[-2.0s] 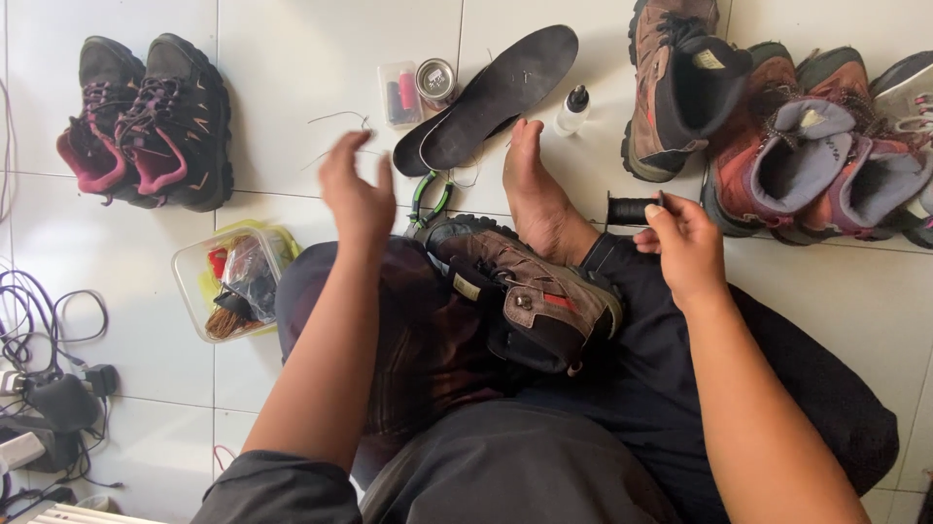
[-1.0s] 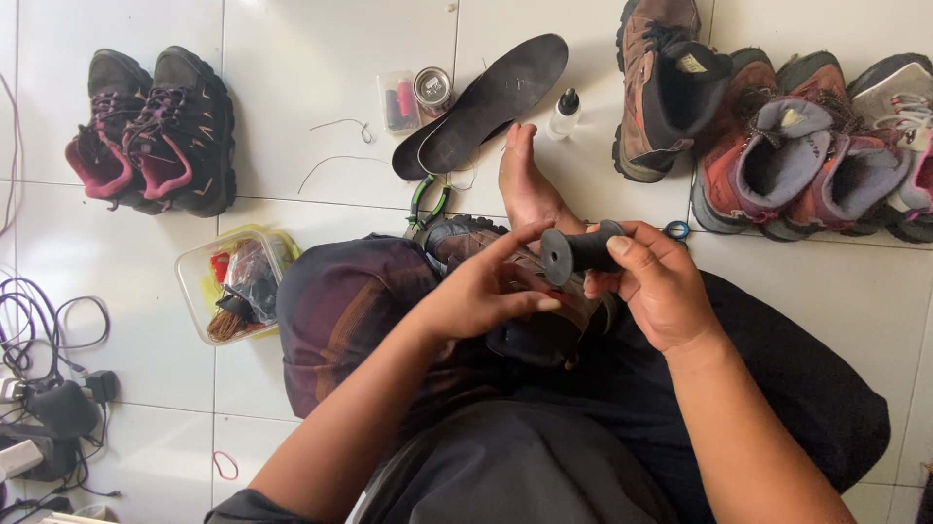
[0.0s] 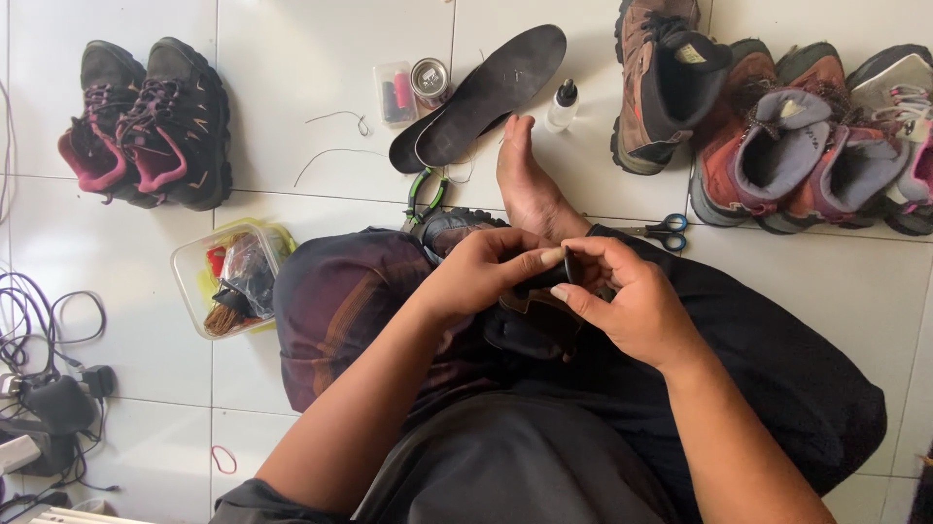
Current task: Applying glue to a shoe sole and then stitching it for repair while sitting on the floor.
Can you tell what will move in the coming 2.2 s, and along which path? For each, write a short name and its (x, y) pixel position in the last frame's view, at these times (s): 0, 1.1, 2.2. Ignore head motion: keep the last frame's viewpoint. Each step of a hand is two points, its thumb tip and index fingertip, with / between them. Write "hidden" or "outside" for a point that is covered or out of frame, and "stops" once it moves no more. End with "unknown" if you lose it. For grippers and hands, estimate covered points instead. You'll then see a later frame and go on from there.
black thread spool: (548, 271) (634, 227) (711, 226)
left hand: (562, 263)/(558, 262) (431, 203)/(432, 217) (198, 157)/(204, 164)
right hand: (561, 295)/(568, 246) (667, 223)/(659, 220) (734, 213)/(700, 208)

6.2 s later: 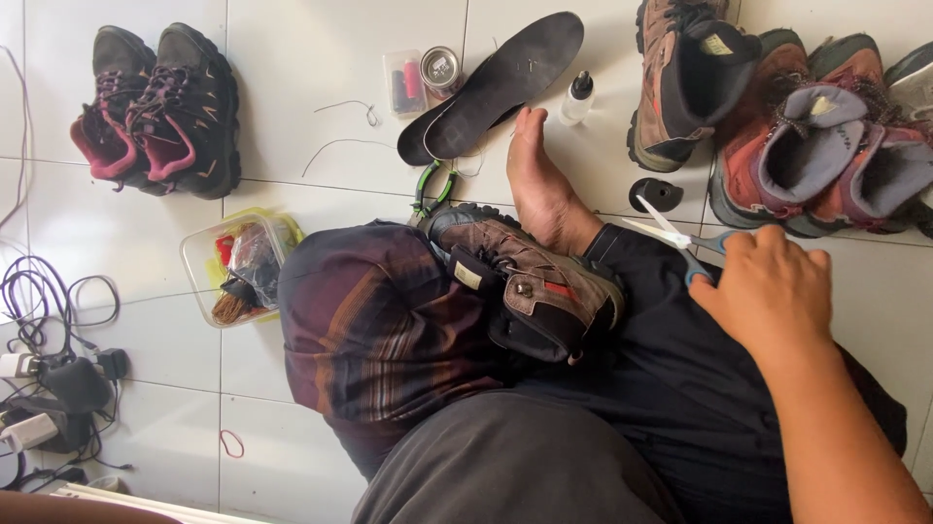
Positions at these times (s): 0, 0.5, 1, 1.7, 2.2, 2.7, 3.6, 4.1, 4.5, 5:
blue-handled scissors: (682, 242) (651, 215) (662, 221) (689, 235) (689, 235) (689, 235) (647, 216) hidden hidden hidden
wooden-handled stitching awl: hidden hidden hidden hidden hidden hidden hidden (603, 181) (597, 177) (636, 199)
right hand: (705, 277)/(743, 256) (669, 239)/(690, 235) (660, 234)/(662, 218) (659, 268)/(638, 271) (573, 270)/(569, 281) (610, 248)/(598, 276) (645, 228)/(664, 255) (610, 207)/(614, 205) (607, 192)/(616, 178) (631, 218)/(643, 207)

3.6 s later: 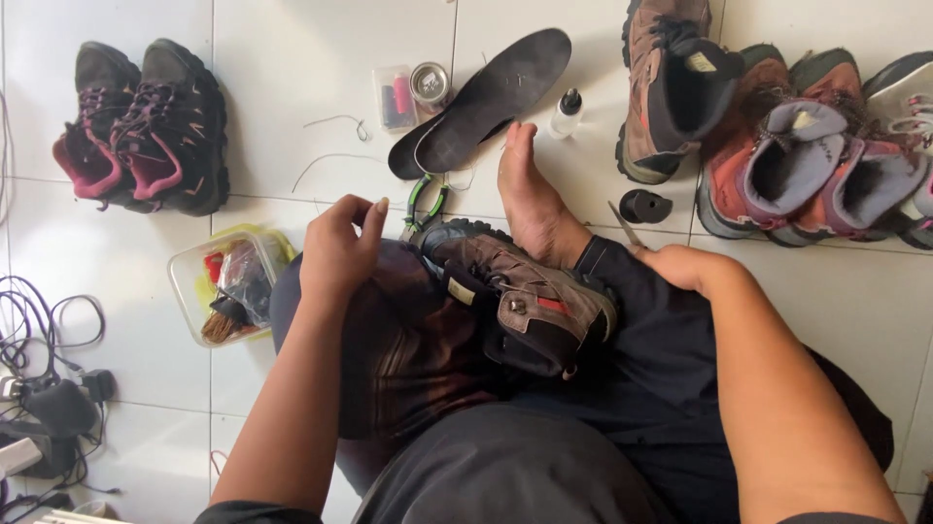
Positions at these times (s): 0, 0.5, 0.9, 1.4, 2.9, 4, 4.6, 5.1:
blue-handled scissors: (633, 237) hidden hidden hidden (673, 261) stops
brown hiking boot: (522, 297) (522, 297) (522, 297) (522, 297) (523, 234) (513, 255) stops
wooden-handled stitching awl: hidden (589, 203) (583, 199) (622, 223) (654, 299) (630, 314) (628, 313) (617, 308)
left hand: (385, 206)/(374, 220) (383, 203)/(376, 218) (384, 204)/(379, 219) (455, 294)/(458, 299) (557, 267)/(534, 279) (557, 295)/(529, 308) (574, 299)/(550, 300) (575, 295)/(554, 300)
right hand: (631, 248)/(650, 274) (597, 228)/(601, 226) (593, 213)/(602, 200) (618, 242)/(629, 231) (648, 308)/(641, 287) (627, 324)/(613, 301) (621, 318)/(609, 302) (616, 312)/(609, 306)

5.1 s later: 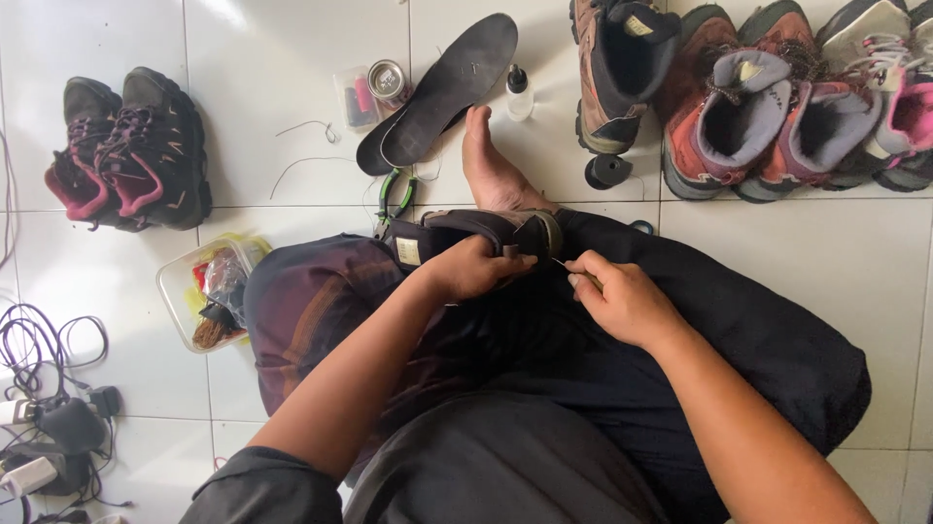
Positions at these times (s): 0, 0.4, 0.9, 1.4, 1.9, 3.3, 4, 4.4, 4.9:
brown hiking boot: (481, 240) (479, 240) (485, 253) (488, 227) (496, 230) (499, 226) (501, 228) (499, 228) (498, 235)
wooden-handled stitching awl: (580, 277) (578, 274) (580, 308) (587, 264) (585, 273) (578, 270) (572, 270) (572, 270) (563, 268)
left hand: (535, 267)/(520, 276) (534, 267)/(518, 279) (537, 282)/(521, 300) (538, 223)/(525, 234) (543, 228)/(524, 238) (543, 231)/(522, 250) (555, 243)/(534, 257) (559, 247)/(539, 255) (551, 247)/(533, 259)
right hand: (578, 279)/(573, 276) (576, 278)/(573, 278) (582, 311)/(575, 313) (592, 275)/(573, 245) (580, 276)/(574, 264) (579, 276)/(573, 271) (572, 272)/(567, 270) (570, 266)/(564, 262) (559, 266)/(571, 257)

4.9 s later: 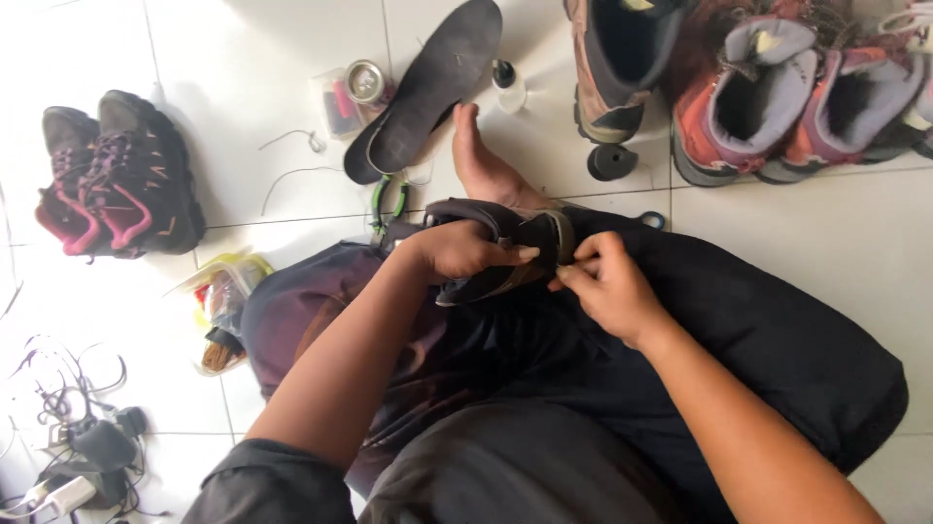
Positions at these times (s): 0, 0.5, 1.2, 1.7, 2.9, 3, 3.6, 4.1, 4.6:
brown hiking boot: (493, 247) (488, 250) (465, 277) (465, 277) (465, 277) (465, 277) (478, 275) (478, 259) (475, 256)
wooden-handled stitching awl: (569, 271) (576, 268) hidden hidden (579, 291) (576, 287) (575, 285) (579, 262) (570, 253)
left hand: (551, 258)/(534, 268) (501, 266)/(500, 262) (462, 301)/(479, 335) (346, 248)/(355, 253) (239, 276)/(240, 234) (387, 283)/(397, 260) (497, 275)/(512, 268) (513, 267)/(524, 270) (511, 255)/(515, 269)
right hand: (564, 269)/(576, 257) (567, 275)/(580, 263) (491, 306)/(483, 297) (529, 290)/(523, 295) (579, 311)/(588, 279) (572, 306)/(583, 277) (572, 290)/(574, 278) (576, 266)/(578, 256) (564, 263)/(570, 251)

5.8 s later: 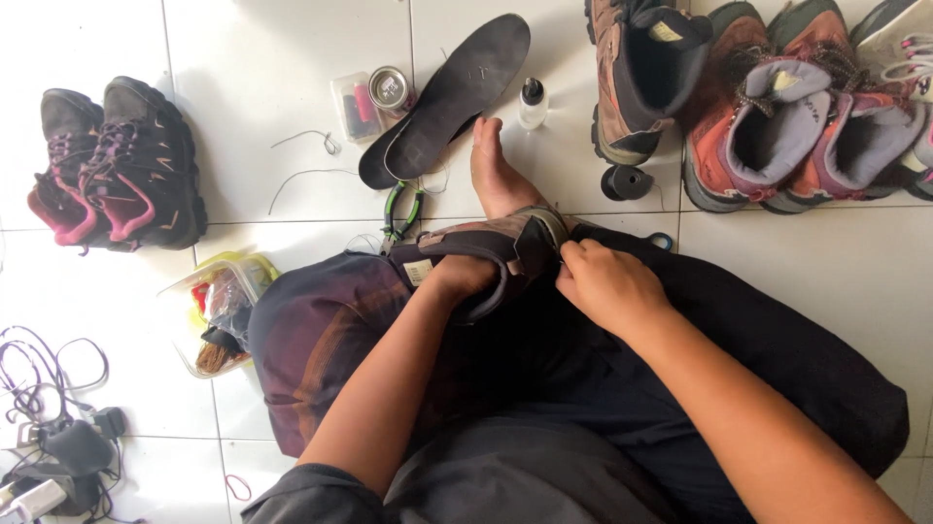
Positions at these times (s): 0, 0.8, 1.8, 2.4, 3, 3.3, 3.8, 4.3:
wooden-handled stitching awl: (564, 256) hidden (560, 269) (567, 266) (565, 269) (571, 267) (587, 274) (565, 268)
right hand: (565, 273)/(578, 266) (568, 263)/(579, 268) (567, 260)/(558, 274) (570, 260)/(567, 276) (568, 263)/(561, 277) (573, 266)/(572, 278) (583, 278)/(587, 266) (563, 267)/(571, 258)

